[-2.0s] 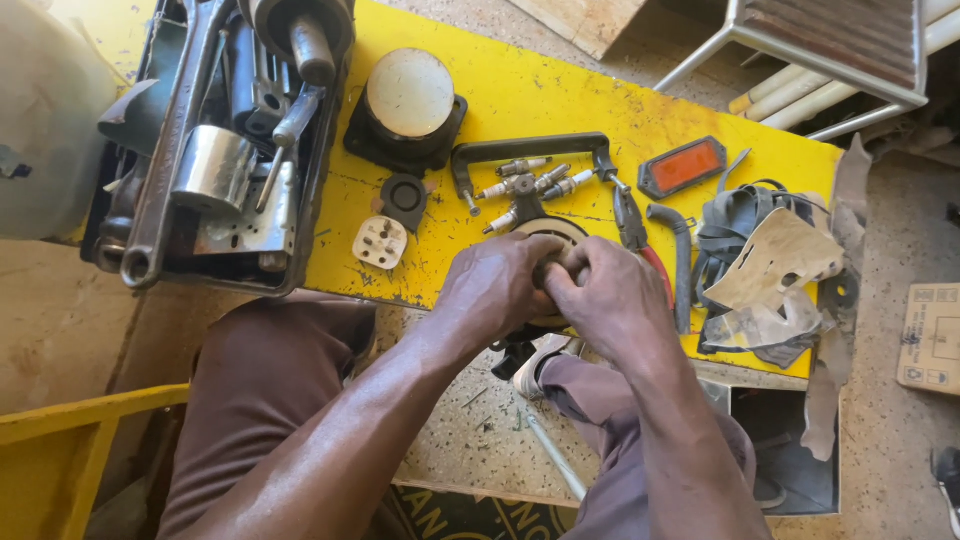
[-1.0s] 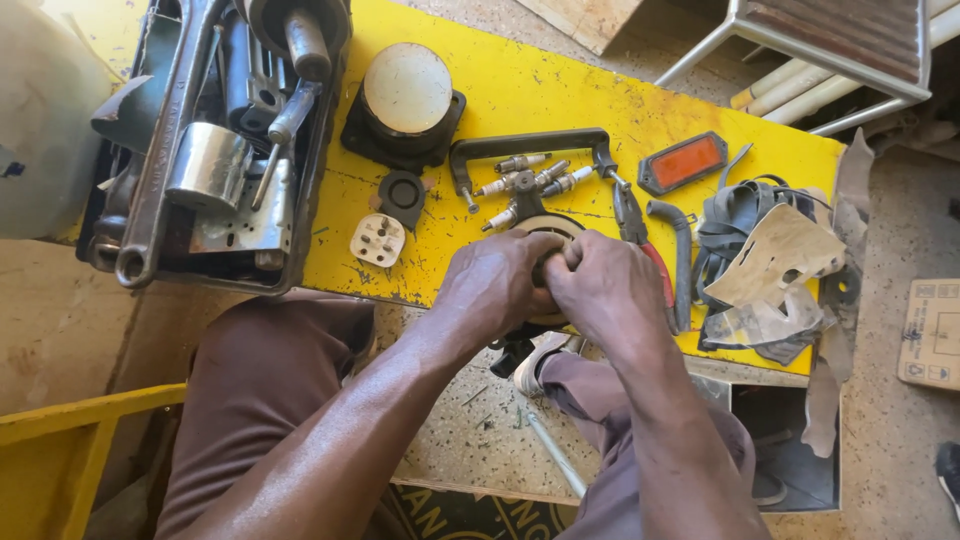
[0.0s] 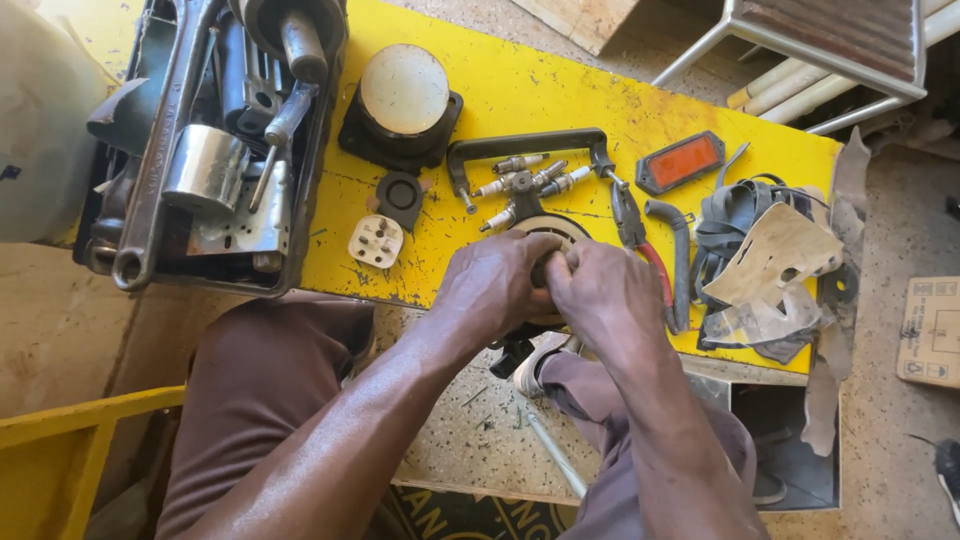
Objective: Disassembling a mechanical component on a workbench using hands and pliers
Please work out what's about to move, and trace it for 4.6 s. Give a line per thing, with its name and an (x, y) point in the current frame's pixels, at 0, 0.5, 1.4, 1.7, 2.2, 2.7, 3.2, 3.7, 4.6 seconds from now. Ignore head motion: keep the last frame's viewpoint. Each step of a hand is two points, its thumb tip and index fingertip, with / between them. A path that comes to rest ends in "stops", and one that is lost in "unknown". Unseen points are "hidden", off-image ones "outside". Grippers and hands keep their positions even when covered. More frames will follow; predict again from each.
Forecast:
round recoil starter with pull cord: (547, 272) (548, 271) (551, 277) (555, 279) (572, 332) (497, 480) (382, 499) (393, 496) outside
left hand: (561, 298)/(561, 253) (564, 293)/(562, 249) (512, 294)/(495, 277) (513, 331)/(498, 274) (519, 339)/(509, 328) (453, 485)/(485, 417) (307, 415)/(322, 400) (306, 389)/(357, 399) (322, 385)/(378, 393)
right hand: (555, 261)/(569, 290) (556, 264)/(566, 281) (589, 328)/(580, 350) (567, 327)/(562, 331) (583, 386)/(598, 377) (533, 522)/(541, 513) outside outside outside

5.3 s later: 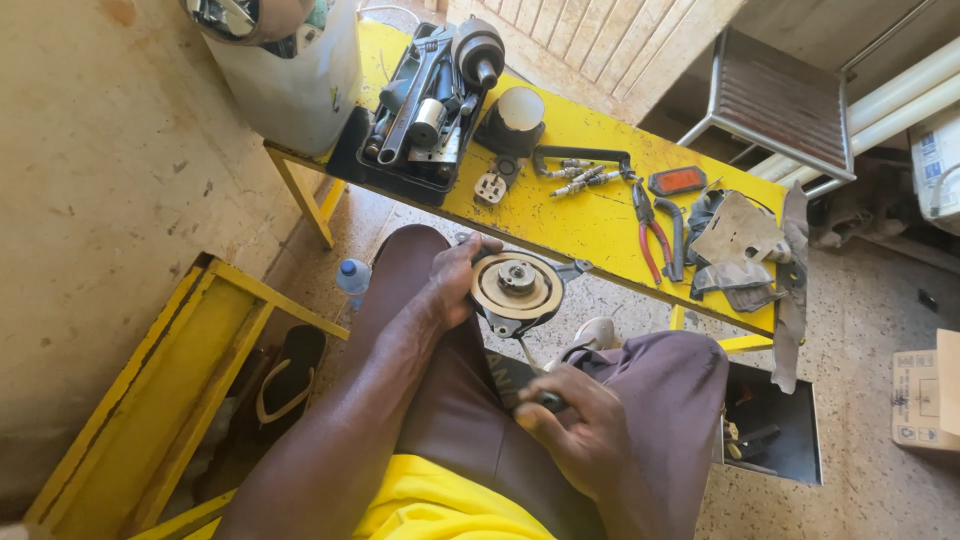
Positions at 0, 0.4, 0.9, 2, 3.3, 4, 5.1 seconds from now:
round recoil starter with pull cord: (516, 288) (520, 295) (521, 316) (515, 333) (512, 291) (512, 280) (511, 283)
left hand: (475, 235)/(501, 249) (480, 239)/(505, 253) (508, 255)/(525, 267) (518, 276)/(530, 293) (482, 239)/(502, 250) (465, 229)/(486, 245) (467, 230)/(488, 245)
right hand: (518, 408)/(521, 401) (501, 393)/(511, 368) (549, 322)/(550, 310) (526, 333)/(533, 330) (526, 381)/(527, 371) (799, 482)/(773, 466) (711, 460)/(690, 446)

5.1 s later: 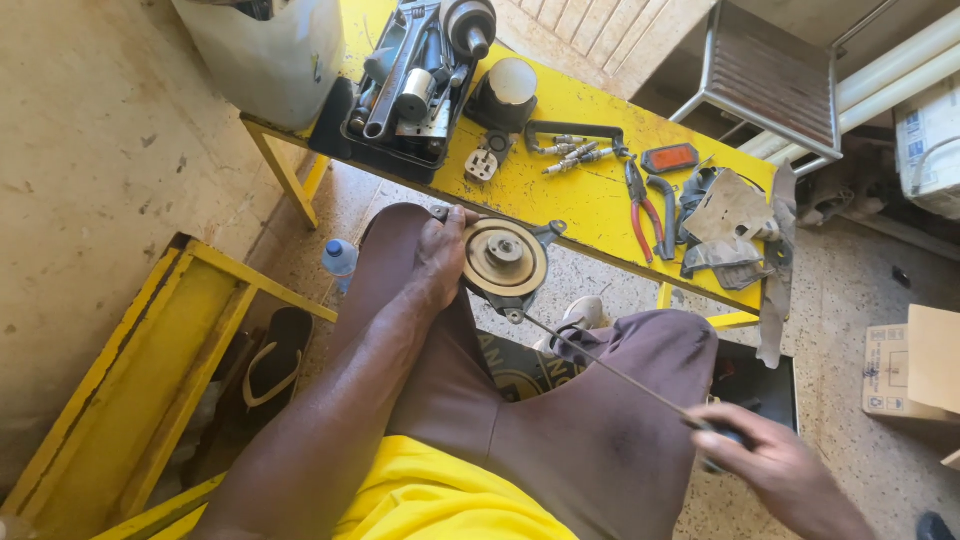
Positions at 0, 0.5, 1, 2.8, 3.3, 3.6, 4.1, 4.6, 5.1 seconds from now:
round recoil starter with pull cord: (502, 261) (506, 253) (509, 265) (507, 262) (512, 272) (517, 282) (541, 304) (543, 306) (549, 311)
left hand: (456, 207)/(477, 223) (467, 205)/(486, 214) (471, 214)/(491, 223) (471, 211)/(488, 222) (474, 214)/(495, 229) (486, 222)/(506, 234) (537, 266)/(521, 246) (519, 301)/(507, 280) (519, 307)/(507, 280)
right hand: (700, 434)/(679, 421) (898, 499)/(884, 462) (563, 346)/(559, 335) unknown

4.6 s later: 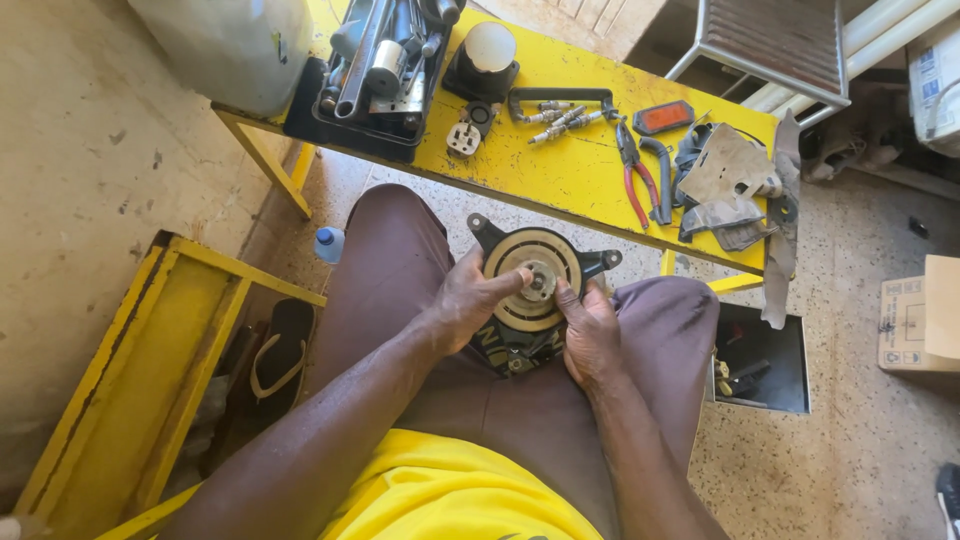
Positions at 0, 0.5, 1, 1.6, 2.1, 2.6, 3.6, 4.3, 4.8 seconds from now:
round recoil starter with pull cord: (533, 282) (540, 287) (536, 290) (535, 289) (511, 270) (525, 269) (522, 251) (511, 255) (506, 238)
red-handled pliers: (633, 166) (633, 166) (633, 166) (633, 166) (633, 166) (633, 166) (633, 166) (620, 177) (657, 202)
left hand: (508, 278)/(496, 258) (508, 284)/(496, 257) (514, 286)/(504, 256) (508, 289)/(495, 271) (521, 282)/(491, 256) (531, 300)/(515, 241) (505, 256)/(494, 228) (492, 234)/(477, 225) (493, 213)/(480, 214)
right hand: (559, 275)/(559, 268) (570, 278)/(568, 283) (553, 282)/(556, 283) (553, 288)/(563, 273) (543, 282)/(561, 281) (534, 295)/(540, 295) (615, 203)/(621, 215) (594, 213)/(626, 206) (613, 240)/(636, 241)

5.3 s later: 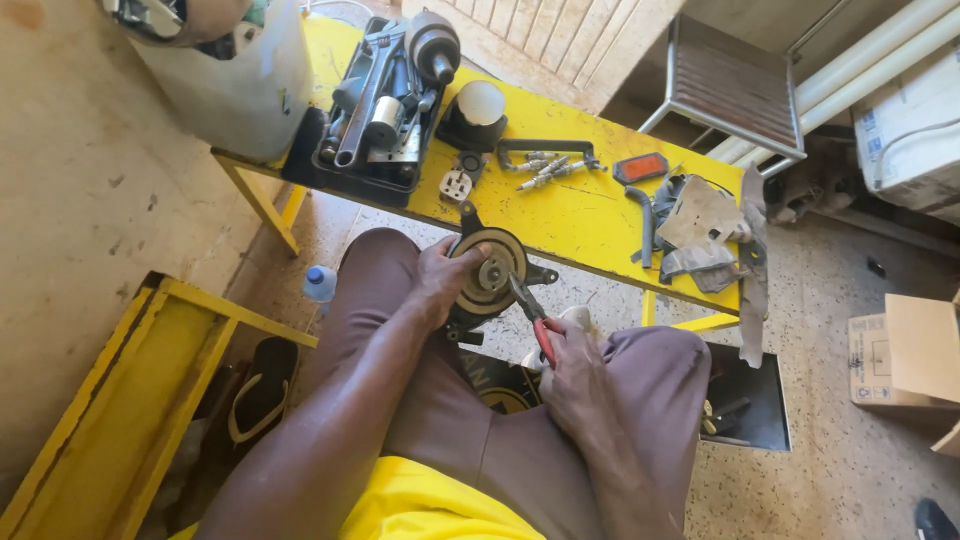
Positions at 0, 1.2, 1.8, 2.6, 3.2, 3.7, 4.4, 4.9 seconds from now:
round recoil starter with pull cord: (487, 274) (490, 299) (490, 309) (491, 306) (490, 311) (490, 309) (499, 297) (490, 307)
red-handled pliers: (537, 318) (535, 340) (536, 348) (533, 361) (540, 352) (535, 347) (541, 359) (540, 348)
left hand: (475, 249)/(466, 247) (509, 283)/(498, 275) (513, 304)/(498, 287) (512, 308)/(499, 290) (513, 303)/(499, 287) (510, 304)/(497, 289) (511, 308)/(500, 287) (511, 300)/(497, 283)
right hand: (554, 369)/(540, 335) (570, 382)/(556, 352) (565, 387)/(557, 360) (546, 399)/(540, 389) (571, 395)/(561, 372) (563, 384)/(551, 367) (538, 377)/(536, 388) (559, 387)/(559, 376)

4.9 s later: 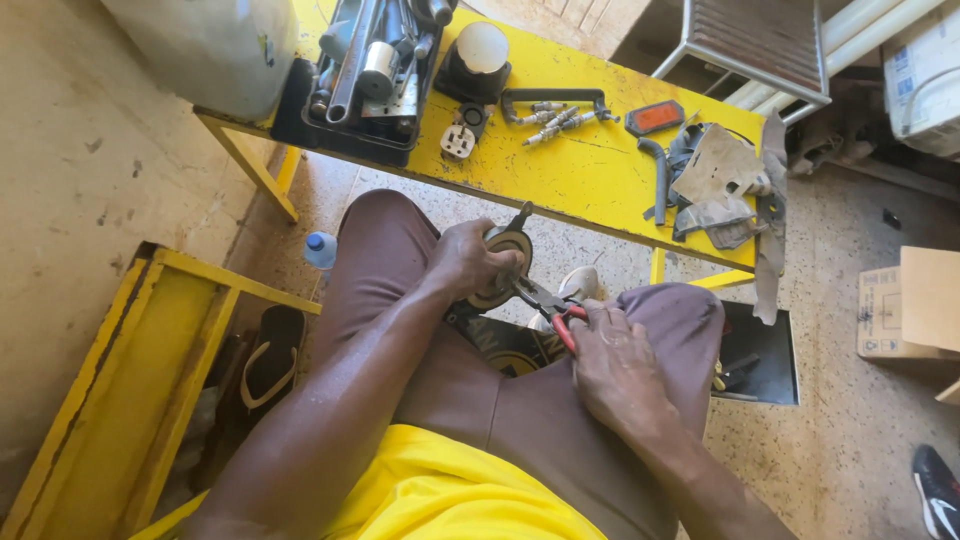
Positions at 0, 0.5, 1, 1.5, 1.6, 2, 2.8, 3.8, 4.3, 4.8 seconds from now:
round recoil starter with pull cord: (499, 268) (499, 268) (505, 259) (509, 254) (506, 258) (502, 261) (514, 254) (507, 250) (514, 259) (518, 257)
red-handled pliers: (554, 309) (545, 306) (550, 312) (549, 327) (552, 316) (548, 301) (563, 321) (604, 187) stops
left hand: (522, 260)/(506, 243) (518, 259)/(502, 243) (519, 264)/(504, 246) (524, 263)/(509, 239) (524, 256)/(508, 237) (523, 252)/(505, 236) (529, 258)/(515, 237) (481, 234)/(477, 232) (491, 238)/(490, 244) (500, 232)/(497, 243)
right hand: (574, 348)/(573, 337) (574, 341)/(564, 321) (564, 350)/(562, 341) (552, 339)/(537, 347) (553, 355)/(551, 351) (571, 344)/(569, 322) (566, 333)/(556, 344) (590, 216)/(608, 198) (577, 240)/(572, 236) (596, 238)/(586, 238)

